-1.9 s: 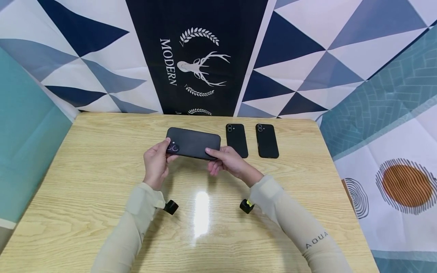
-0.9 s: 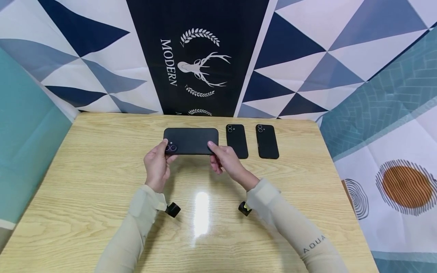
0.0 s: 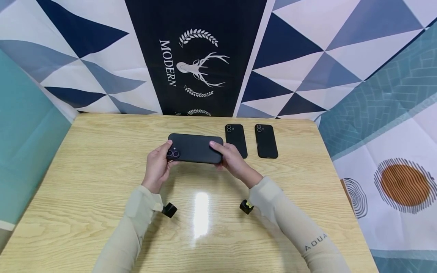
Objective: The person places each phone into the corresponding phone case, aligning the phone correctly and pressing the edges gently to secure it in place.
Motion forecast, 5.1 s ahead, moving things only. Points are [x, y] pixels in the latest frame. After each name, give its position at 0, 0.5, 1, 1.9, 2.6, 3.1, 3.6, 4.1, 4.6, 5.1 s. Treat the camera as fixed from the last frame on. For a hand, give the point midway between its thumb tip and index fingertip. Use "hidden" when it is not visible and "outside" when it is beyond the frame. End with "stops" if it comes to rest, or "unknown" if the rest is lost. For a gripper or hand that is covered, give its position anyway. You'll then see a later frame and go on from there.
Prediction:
phone in black case: [195, 149] [198, 148] [196, 144] [196, 155] [199, 159] [201, 147] [200, 138] [199, 140] [203, 139] [206, 139]
left hand: [180, 142] [183, 142] [201, 151] [196, 155] [203, 156] [195, 150] [194, 149] [191, 148] [193, 148] [200, 149]
right hand: [217, 150] [220, 147] [218, 146] [214, 142] [218, 142] [227, 135] [230, 134] [233, 142] [218, 148] [212, 151]

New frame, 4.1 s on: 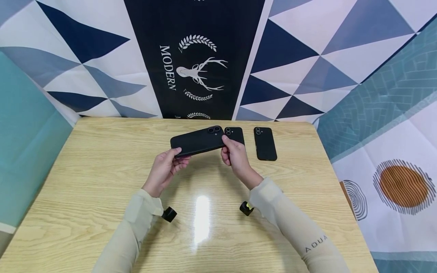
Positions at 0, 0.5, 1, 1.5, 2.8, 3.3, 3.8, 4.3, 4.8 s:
left hand: [190, 150] [193, 150] [199, 151] [200, 157] [195, 152] [196, 151] [191, 147] [192, 151] [192, 151]
right hand: [232, 144] [217, 150] [211, 153] [213, 155] [210, 156] [210, 154] [208, 160] [211, 149] [212, 145]

